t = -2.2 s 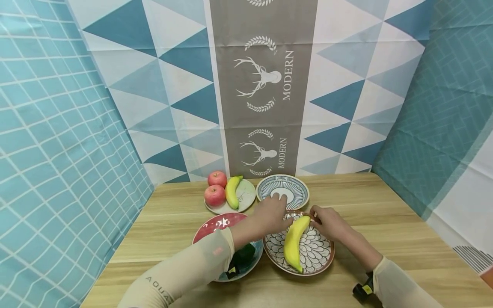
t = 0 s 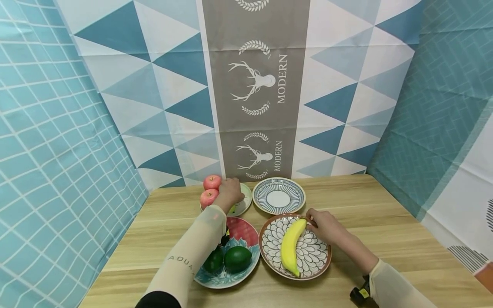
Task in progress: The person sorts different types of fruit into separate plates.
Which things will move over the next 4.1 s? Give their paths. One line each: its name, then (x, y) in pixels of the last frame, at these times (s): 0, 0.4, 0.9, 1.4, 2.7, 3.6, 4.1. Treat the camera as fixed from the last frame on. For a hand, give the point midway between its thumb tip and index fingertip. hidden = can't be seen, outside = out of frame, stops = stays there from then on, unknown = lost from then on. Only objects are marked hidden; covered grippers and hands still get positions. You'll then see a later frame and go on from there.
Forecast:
yellow-green banana: (230, 197) (230, 195) (230, 196) (230, 196) (246, 192) (266, 203) (273, 215)
left hand: (233, 192) (232, 191) (230, 191) (229, 192) (244, 188) (267, 199) (276, 207)

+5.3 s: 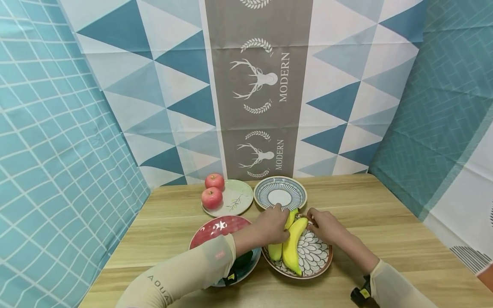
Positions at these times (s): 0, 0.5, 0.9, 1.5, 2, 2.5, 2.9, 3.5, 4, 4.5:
left hand: (282, 226) (279, 217) (269, 213) (249, 210) (227, 205) (214, 199) (210, 196) (213, 194) (215, 196) (215, 197)

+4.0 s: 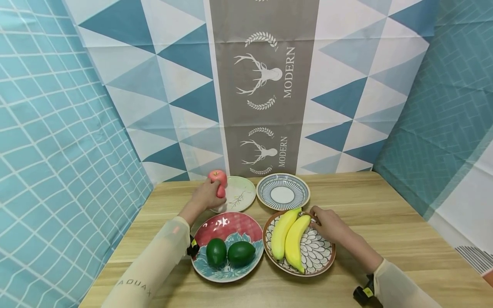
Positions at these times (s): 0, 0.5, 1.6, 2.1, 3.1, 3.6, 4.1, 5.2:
red apple: (216, 192) (217, 191) (215, 192) (216, 192) (215, 193) (215, 192) (216, 192) (227, 186)
left hand: (218, 193) (218, 194) (217, 194) (217, 196) (217, 196) (217, 196) (218, 196) (229, 190)
right hand: (306, 224) (307, 224) (308, 187) (303, 184) (303, 191) stops

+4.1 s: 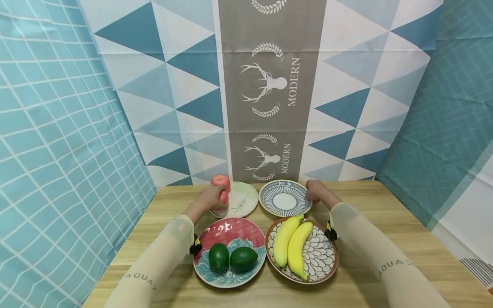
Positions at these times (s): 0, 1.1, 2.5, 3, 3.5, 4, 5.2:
red apple: (220, 196) (230, 190) (268, 183) (277, 185) (285, 189) (289, 191) (295, 194)
left hand: (221, 200) (232, 195) (270, 188) (279, 190) (288, 192) (292, 193) (297, 198)

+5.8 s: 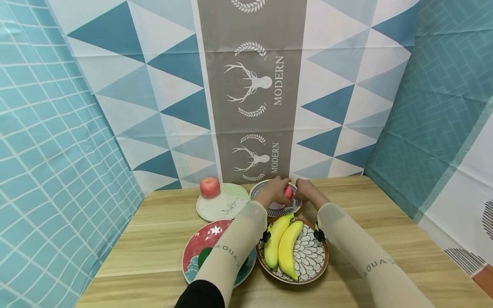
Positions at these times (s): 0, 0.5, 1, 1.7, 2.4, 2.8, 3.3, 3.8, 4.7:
left hand: (288, 192) (275, 188) (261, 186) (242, 185) (225, 184) (217, 185) (214, 184) stops

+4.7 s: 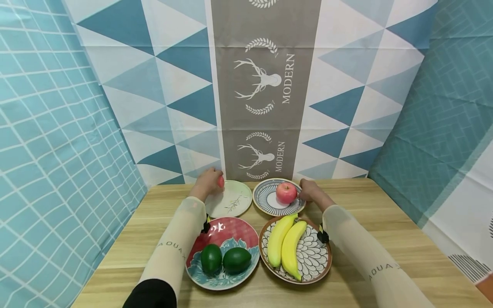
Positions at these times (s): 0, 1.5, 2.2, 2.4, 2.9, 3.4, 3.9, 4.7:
red apple: (216, 182) (246, 183) (252, 187) (253, 187) (258, 188) (265, 191) (270, 193) (270, 195)
left hand: (217, 182) (247, 186) (253, 189) (255, 189) (259, 189) (267, 192) (271, 196) (271, 196)

